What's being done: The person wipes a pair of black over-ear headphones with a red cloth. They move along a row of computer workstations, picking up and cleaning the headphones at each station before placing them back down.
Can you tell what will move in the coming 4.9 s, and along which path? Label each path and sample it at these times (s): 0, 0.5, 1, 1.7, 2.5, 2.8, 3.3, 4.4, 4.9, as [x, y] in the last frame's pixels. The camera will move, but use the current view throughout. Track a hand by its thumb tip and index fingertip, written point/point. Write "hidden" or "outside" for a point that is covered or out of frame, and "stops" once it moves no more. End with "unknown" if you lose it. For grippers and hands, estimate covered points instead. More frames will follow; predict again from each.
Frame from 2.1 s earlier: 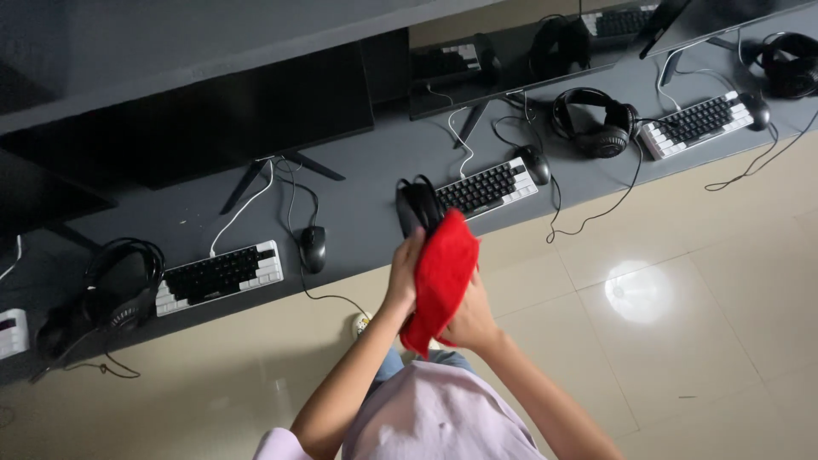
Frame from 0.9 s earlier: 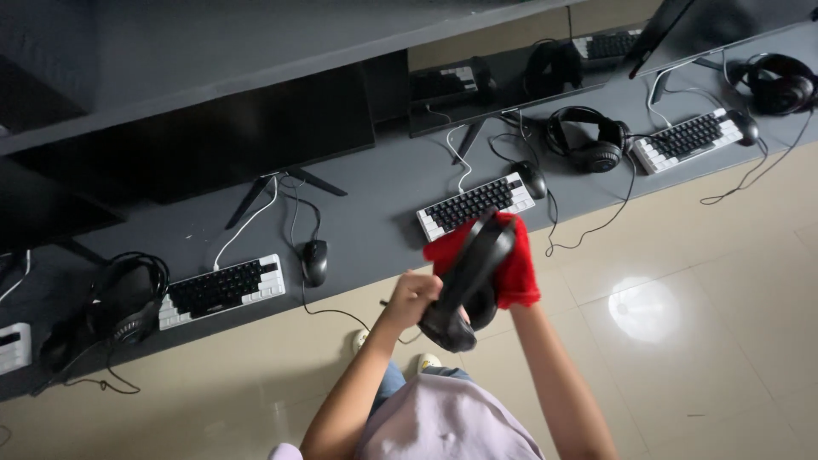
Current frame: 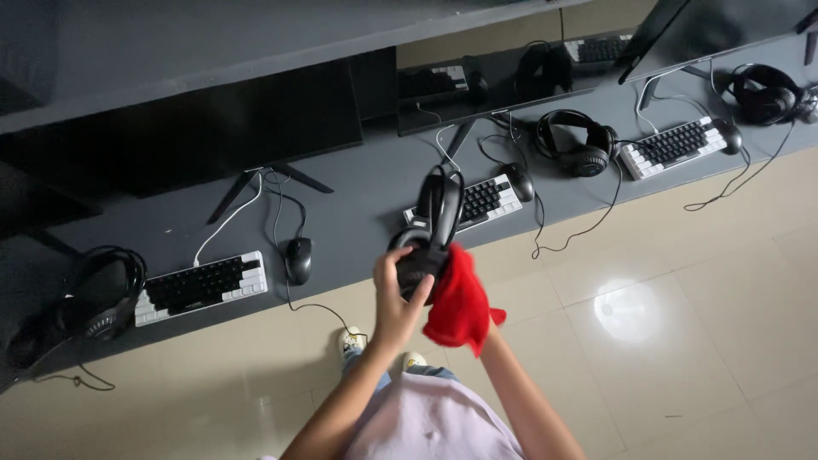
red cloth: [458, 304] [437, 320] [440, 299] [496, 280] [423, 306] [422, 300] [488, 275] [494, 241] [432, 253]
black over-ear headphones: [429, 236] [442, 255] [437, 240] [406, 257] [441, 266] [411, 241] [413, 264] [421, 262] [420, 271]
left hand: [430, 278]/[407, 250] [437, 288]/[408, 263] [400, 270]/[407, 249] [370, 265]/[389, 262] [399, 271]/[393, 258] [369, 243]/[374, 239] [416, 269]/[398, 253] [417, 273]/[402, 263] [422, 285]/[411, 265]
right hand: [442, 273]/[445, 247] [409, 299]/[404, 271] [437, 284]/[442, 268] [462, 258]/[469, 246] [401, 297]/[401, 271] [404, 311]/[402, 293] [472, 268]/[474, 248] [506, 245]/[502, 226] [437, 269]/[426, 257]

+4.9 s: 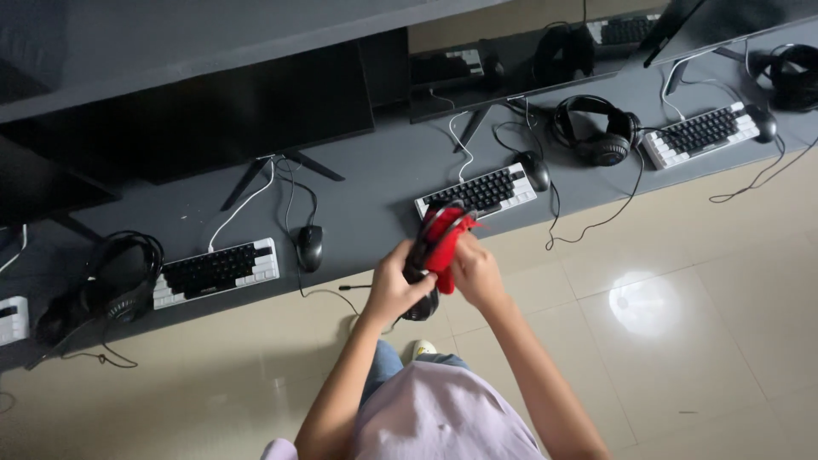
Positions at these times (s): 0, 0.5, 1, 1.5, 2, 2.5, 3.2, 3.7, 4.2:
red cloth: [445, 243] [423, 254] [427, 239] [388, 225] [391, 235] [421, 242] [486, 244] [605, 239] [661, 222]
black over-ear headphones: [432, 259] [415, 275] [398, 257] [366, 238] [348, 233] [362, 224] [372, 200] [380, 201] [380, 201]
left hand: [434, 275]/[424, 254] [422, 283]/[412, 252] [405, 278]/[396, 264] [380, 254]/[373, 237] [370, 245]/[364, 238] [391, 230]/[385, 217] [416, 201]/[402, 185] [589, 216]/[592, 210] [690, 169]/[695, 166]
right hand: [450, 259]/[439, 247] [428, 277]/[421, 265] [436, 233]/[432, 237] [391, 232]/[389, 230] [394, 237]/[392, 233] [438, 233]/[433, 222] [512, 238]/[497, 226] [621, 232]/[591, 225] [657, 247]/[644, 231]

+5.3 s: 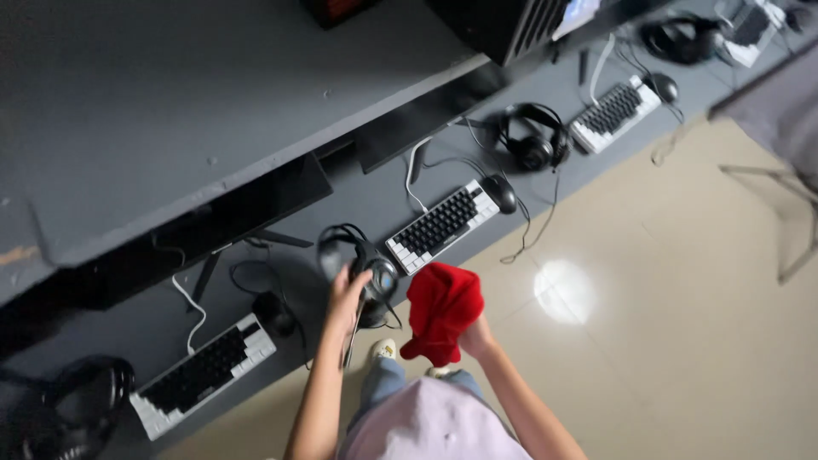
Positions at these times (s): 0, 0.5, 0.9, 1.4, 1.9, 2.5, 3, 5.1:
red cloth: [442, 308] [433, 335] [423, 355] [401, 379] [371, 439] [356, 416] [300, 453] [328, 454]
black over-ear headphones: [359, 272] [385, 318] [375, 316] [396, 428] [330, 443] [264, 446] [212, 443] [275, 417]
left hand: [368, 275]/[363, 260] [407, 333]/[412, 328] [391, 342]/[396, 335] [404, 428]/[391, 385] outside/[326, 454] outside/[279, 459] outside/[241, 432] [240, 441]/[271, 429]
right hand: [462, 289]/[436, 285] [432, 334]/[423, 308] [430, 398]/[419, 365] [396, 366]/[377, 335] outside/[313, 427] [342, 387]/[329, 370] outside/[278, 440] [289, 449]/[294, 420]

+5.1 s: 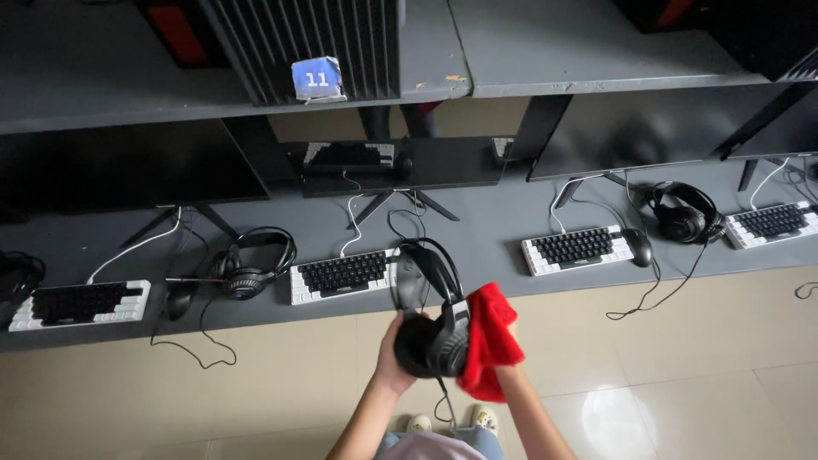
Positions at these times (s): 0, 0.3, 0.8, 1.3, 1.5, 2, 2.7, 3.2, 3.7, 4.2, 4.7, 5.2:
red cloth: [489, 339] [491, 319] [453, 329] [441, 330] [446, 315] [474, 297] [474, 313] [466, 294] [459, 298] [480, 310] [485, 327] [512, 333]
black over-ear headphones: [429, 310] [408, 292] [462, 299] [448, 270] [465, 277] [432, 338] [446, 315] [448, 320] [452, 317] [483, 322] [496, 328] [518, 315]
left hand: [400, 314]/[426, 316] [381, 303]/[389, 297] [434, 319]/[416, 300] [408, 286]/[402, 273] [421, 301]/[416, 286] [446, 334]/[428, 313] [442, 324]/[426, 316] [448, 330]/[435, 305] [455, 335]/[447, 306] [491, 343]/[480, 312] [515, 347]/[500, 325] [524, 313]/[514, 301]
right hand: [461, 320]/[470, 302] [441, 298]/[447, 281] [429, 306]/[422, 296] [421, 343]/[427, 310] [426, 328]/[430, 297] [448, 327]/[450, 305] [496, 294]/[479, 285] [459, 310]/[458, 291] [465, 318]/[457, 295] [492, 305]/[486, 290] [504, 318]/[493, 313] [520, 324]/[509, 315]

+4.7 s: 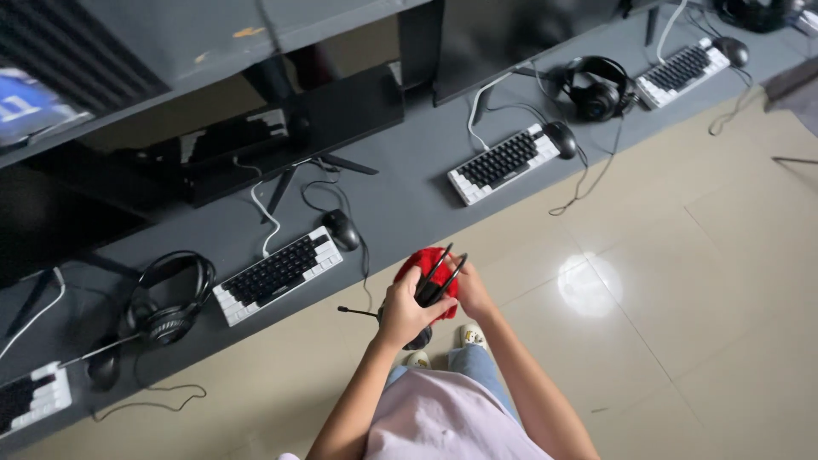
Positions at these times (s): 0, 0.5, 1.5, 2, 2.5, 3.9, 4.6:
red cloth: [431, 277] [457, 275] [494, 248] [564, 207] [641, 202] [699, 102] [754, 44]
black over-ear headphones: [424, 296] [440, 277] [398, 206] stops
black over-ear headphones: [597, 88] [597, 88] [597, 88] [597, 88] [597, 88] [601, 75] [691, 52]
left hand: [454, 301]/[434, 284] [452, 265]/[440, 255] [438, 215]/[428, 197] [543, 207]/[544, 205] [662, 163]/[663, 168] [631, 88]/[622, 72] [720, 62]/[685, 47]
right hand: [446, 263]/[435, 261] [461, 264]/[450, 258] [527, 234]/[505, 226] [595, 197]/[569, 189] [652, 207]/[638, 197] [713, 87]/[690, 87] [753, 52]/[746, 33]

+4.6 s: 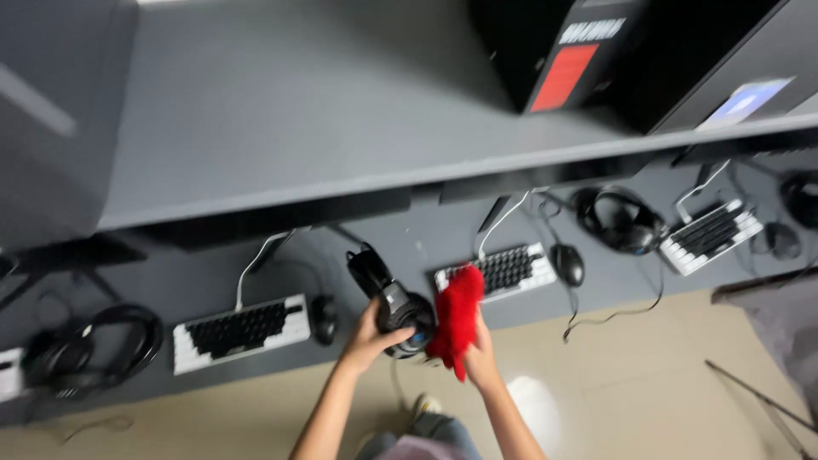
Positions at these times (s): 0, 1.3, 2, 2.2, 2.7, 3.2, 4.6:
red cloth: [458, 317] [331, 438] [345, 442] [375, 430] [377, 420] [324, 422] [340, 454]
black over-ear headphones: [391, 302] [299, 441] [297, 438] [316, 407] [311, 379] [299, 356] [308, 406]
left hand: [407, 329]/[398, 290] outside/[345, 402] outside/[299, 426] [256, 425]/[288, 375] [340, 443]/[335, 396] [305, 409]/[316, 371] [282, 404]/[300, 391]
right hand: [451, 327]/[456, 299] [333, 372]/[322, 349] [362, 401]/[306, 414] [391, 394]/[346, 392] [392, 374]/[372, 370] [321, 438]/[312, 400] [317, 422]/[329, 402]

